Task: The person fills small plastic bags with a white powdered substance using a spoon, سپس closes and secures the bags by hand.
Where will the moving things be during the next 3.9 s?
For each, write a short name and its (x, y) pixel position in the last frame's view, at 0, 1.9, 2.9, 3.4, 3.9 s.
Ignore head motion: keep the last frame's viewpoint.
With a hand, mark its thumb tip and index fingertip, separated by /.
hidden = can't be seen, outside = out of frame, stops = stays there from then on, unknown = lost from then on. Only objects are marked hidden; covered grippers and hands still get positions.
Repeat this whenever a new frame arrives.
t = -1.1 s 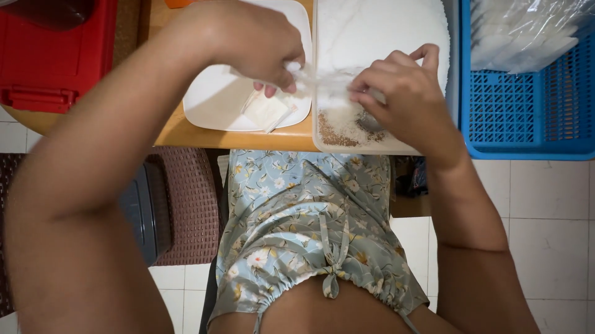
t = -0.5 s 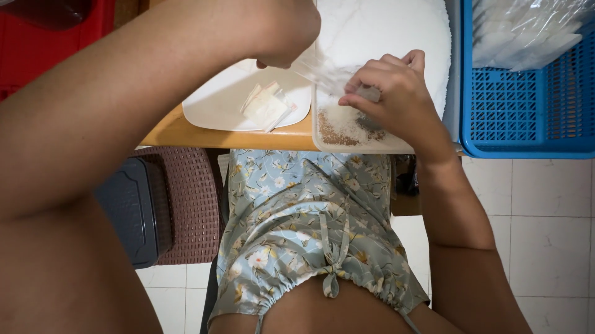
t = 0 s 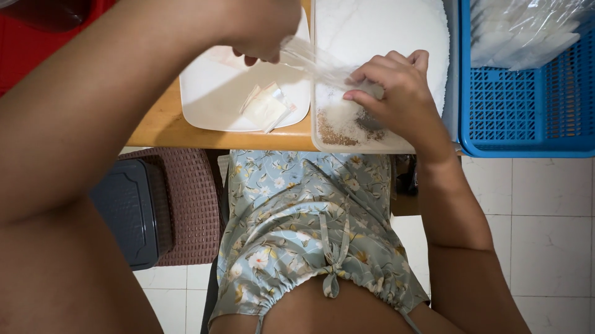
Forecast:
small clear plastic bag of white powder: (324, 67) (378, 72) (340, 106) (326, 96) (331, 103)
left hand: (269, 58)/(264, 58) (371, 117)/(385, 107) (351, 109)/(372, 76) (319, 66)/(348, 52) (332, 86)/(345, 64)
right hand: (342, 99)/(351, 85) outside (342, 144)/(337, 136) (332, 143)/(330, 110) (338, 133)/(334, 109)

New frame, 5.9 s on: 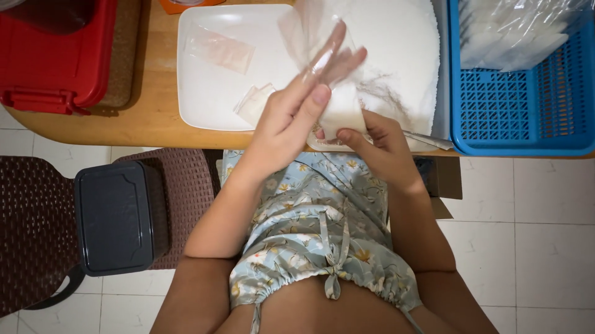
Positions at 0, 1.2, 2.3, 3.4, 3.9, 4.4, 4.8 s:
small clear plastic bag of white powder: (339, 102) (339, 99) (333, 109) (351, 118) (344, 113) (376, 112) (378, 98)
left hand: (327, 86)/(340, 38) (320, 54)/(357, 16) (335, 91)/(355, 71) (353, 109)/(372, 93) (329, 80)/(366, 62) (365, 133)/(387, 130) (366, 135)/(371, 137)
right hand: (341, 136)/(331, 121) (333, 141)/(332, 115) (342, 141)/(341, 133) (351, 140)/(347, 125) (333, 154)/(333, 133) (390, 108)/(365, 62) (383, 68)/(373, 57)

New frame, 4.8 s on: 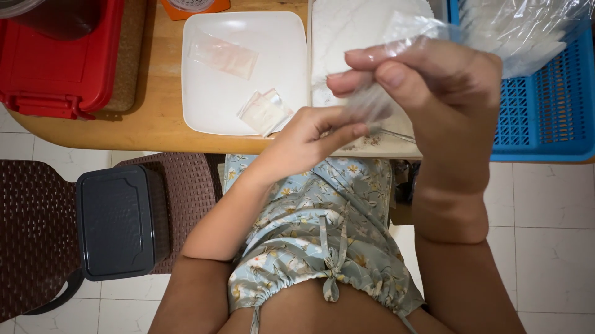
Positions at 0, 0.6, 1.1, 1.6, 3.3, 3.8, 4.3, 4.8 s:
small clear plastic bag of white powder: (375, 99) (315, 94) (331, 105) (339, 105) (468, 56) hidden hidden hidden
left hand: (363, 136)/(369, 138) (301, 66)/(328, 41) (322, 66)/(351, 50) (322, 54)/(350, 22) (288, 84)/(294, 55) (281, 84)/(288, 56) (271, 109)/(261, 87) (237, 59)/(228, 33)
right hand: (379, 70)/(368, 58) (334, 124)/(322, 113) (337, 140)/(332, 115) (331, 144)/(329, 126) (500, 30)/(496, 21) unknown

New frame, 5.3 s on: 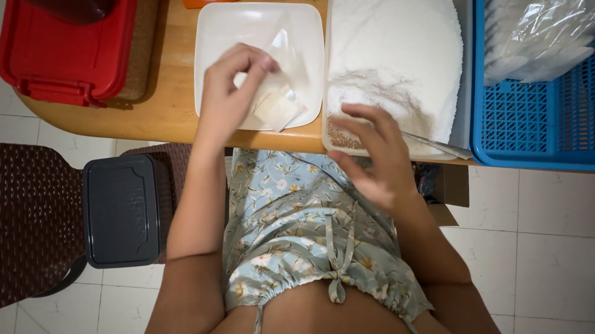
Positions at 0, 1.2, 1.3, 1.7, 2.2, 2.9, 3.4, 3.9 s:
empty clear plastic bag: (276, 54) (350, 152) (355, 154) (353, 135) (308, 120) (354, 118) (364, 124) (375, 111)
left hand: (269, 62)/(274, 73) (297, 170)/(266, 158) (301, 183)/(273, 154) (304, 153)/(297, 145) (269, 91)/(299, 53) (327, 136)/(320, 111) (344, 132)/(339, 121) (324, 123)/(328, 107)
right hand: (325, 157)/(331, 121) (394, 109)/(389, 102) (398, 105)/(391, 98) (400, 48)/(387, 33) (303, 105)/(331, 62) (348, 96)/(348, 99) (369, 107)/(359, 103) (384, 85)/(379, 78)

